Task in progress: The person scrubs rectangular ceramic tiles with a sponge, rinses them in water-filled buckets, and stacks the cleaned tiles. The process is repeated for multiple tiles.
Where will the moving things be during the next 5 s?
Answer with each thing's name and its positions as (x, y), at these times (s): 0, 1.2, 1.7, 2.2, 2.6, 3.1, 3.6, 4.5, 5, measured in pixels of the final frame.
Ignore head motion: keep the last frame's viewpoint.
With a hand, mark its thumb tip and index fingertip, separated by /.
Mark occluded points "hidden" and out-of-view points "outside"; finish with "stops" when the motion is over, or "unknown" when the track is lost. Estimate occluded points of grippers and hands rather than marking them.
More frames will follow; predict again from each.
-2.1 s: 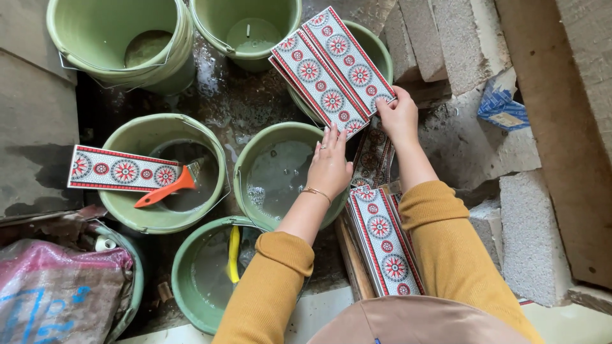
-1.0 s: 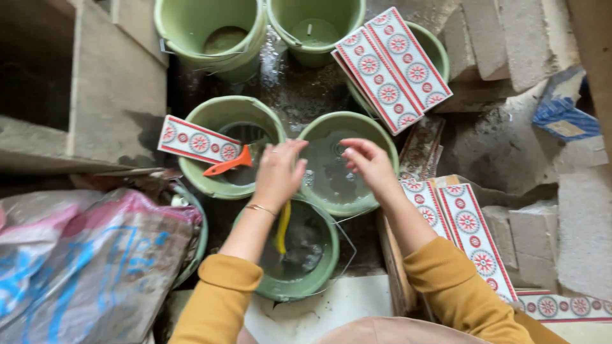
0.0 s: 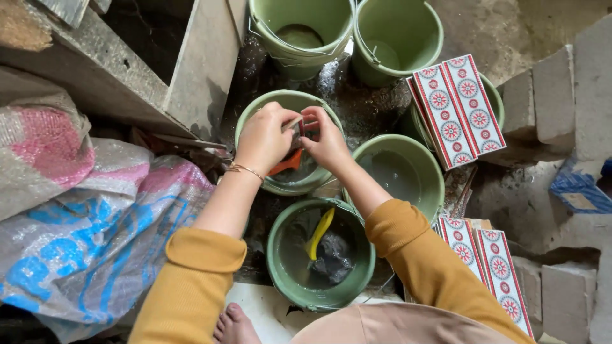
red and white patterned ceramic tile: (295, 132) (313, 258) (311, 246) (307, 246) (308, 246) (322, 247) (346, 249) (370, 271) (342, 233)
yellow-handled brush: (320, 232) (326, 242) (363, 251) (355, 245) (354, 297) stops
dark gray scrubbing sponge: (332, 258) (332, 258) (332, 258) (332, 258) (322, 248) (340, 245) (327, 237) (344, 263) (340, 253)
left hand: (291, 132)/(298, 119) (304, 242)/(306, 224) (312, 237)/(309, 224) (303, 225)/(302, 214) (300, 228)/(299, 213) (325, 239)/(323, 222) (343, 247)/(343, 224) (351, 273)/(350, 242) (296, 246)/(292, 227)
right hand: (300, 141)/(302, 114) (336, 239)/(338, 240) (355, 250)/(353, 235) (341, 242)/(344, 221) (326, 261)/(323, 253) (328, 250)/(330, 233) (344, 249)/(362, 223) (365, 277)/(372, 245) (345, 272)/(338, 251)

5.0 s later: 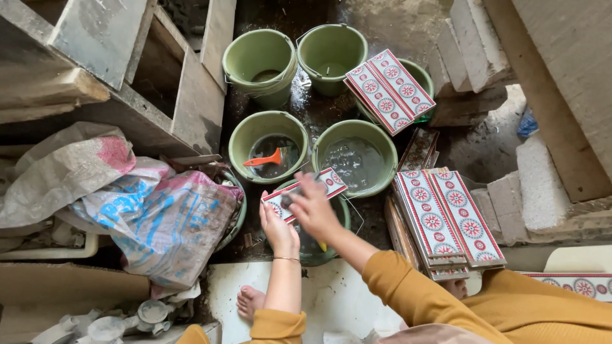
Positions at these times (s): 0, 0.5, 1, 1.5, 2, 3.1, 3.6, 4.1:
dark gray scrubbing sponge: (291, 198) (289, 194) (302, 185) (336, 175) (340, 164) (320, 173) (306, 178) (298, 189)
left hand: (265, 204)/(263, 194) (271, 203)/(272, 190) (269, 205)/(269, 194) (267, 202)/(269, 192) (240, 198)/(258, 198) (277, 217)/(272, 206) (264, 220)/(262, 219) (275, 225)/(259, 222)
right hand: (291, 205)/(286, 194) (299, 201)/(296, 188) (298, 205)/(292, 188) (340, 185)/(337, 168) (340, 172)/(336, 150) (342, 173)/(325, 166) (311, 193)/(302, 179) (291, 208)/(283, 197)

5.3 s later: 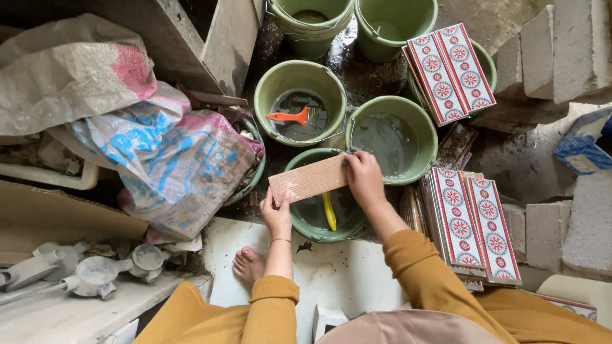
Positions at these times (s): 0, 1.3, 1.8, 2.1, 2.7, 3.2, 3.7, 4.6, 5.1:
red and white patterned ceramic tile: (311, 179) (329, 168) (329, 168) (325, 171) stops
dark gray scrubbing sponge: (353, 158) (325, 160) (336, 158) (334, 161) (298, 160) (293, 168) (291, 167) (338, 159) (323, 177)
left hand: (289, 195)/(270, 187) (295, 177)/(280, 166) (296, 179)/(280, 167) (338, 172)/(321, 149) (301, 178)/(305, 163) (298, 186)/(300, 170) (295, 182)/(292, 166) (347, 183)/(348, 163) (316, 189)/(310, 160)
right hand: (349, 167)/(346, 159) (321, 166)/(319, 156) (336, 166)/(330, 157) (348, 161)/(343, 146) (347, 173)/(343, 153) (346, 174)/(342, 154) (346, 174)/(343, 155) (348, 180)/(343, 156) (317, 183)/(324, 155)

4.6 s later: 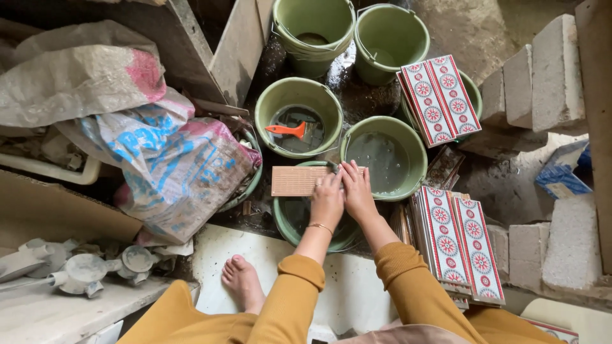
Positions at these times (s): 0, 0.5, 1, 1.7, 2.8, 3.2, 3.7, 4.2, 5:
dark gray scrubbing sponge: (333, 170) (318, 186) (346, 177) (358, 175) (369, 171) (384, 175) (373, 170) (356, 172) (362, 171)
left hand: (341, 193)/(342, 174) (311, 198)/(306, 170) (316, 197)/(307, 170) (316, 198)/(306, 170) (317, 190)/(313, 174) (326, 179)/(329, 180) (326, 200)/(323, 177) (324, 195)/(305, 167) (325, 196)/(306, 168)
right hand: (341, 191)/(338, 167) (311, 191)/(320, 165) (351, 183)/(347, 171) (361, 170)/(361, 161) (373, 167)/(374, 158) (388, 171)/(391, 160) (372, 170)/(376, 153) (363, 185)/(356, 166) (366, 181)/(362, 160)

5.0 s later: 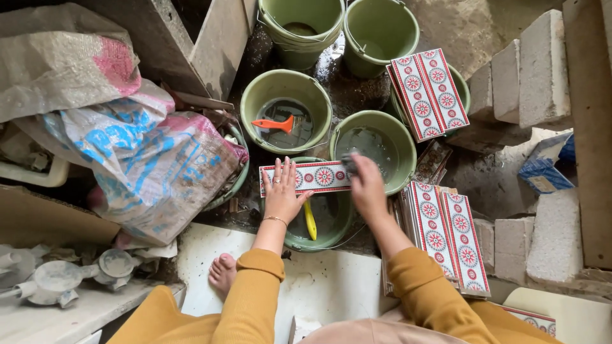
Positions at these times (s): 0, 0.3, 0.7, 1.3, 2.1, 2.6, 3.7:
dark gray scrubbing sponge: (351, 166) (334, 168) (268, 174) (266, 178) (305, 173) (354, 166) (344, 171)
left hand: (314, 192)/(294, 163) (293, 194)/(255, 176) (286, 197)/(256, 174) (280, 199)/(253, 177) (294, 195)/(260, 173) (294, 196)/(259, 174) (287, 186)/(257, 172)
right hand: (355, 176)/(351, 155) (340, 190)/(331, 168) (284, 194)/(265, 177) (284, 199)/(263, 182) (305, 193)/(299, 174) (353, 180)/(360, 159) (349, 178)/(346, 162)

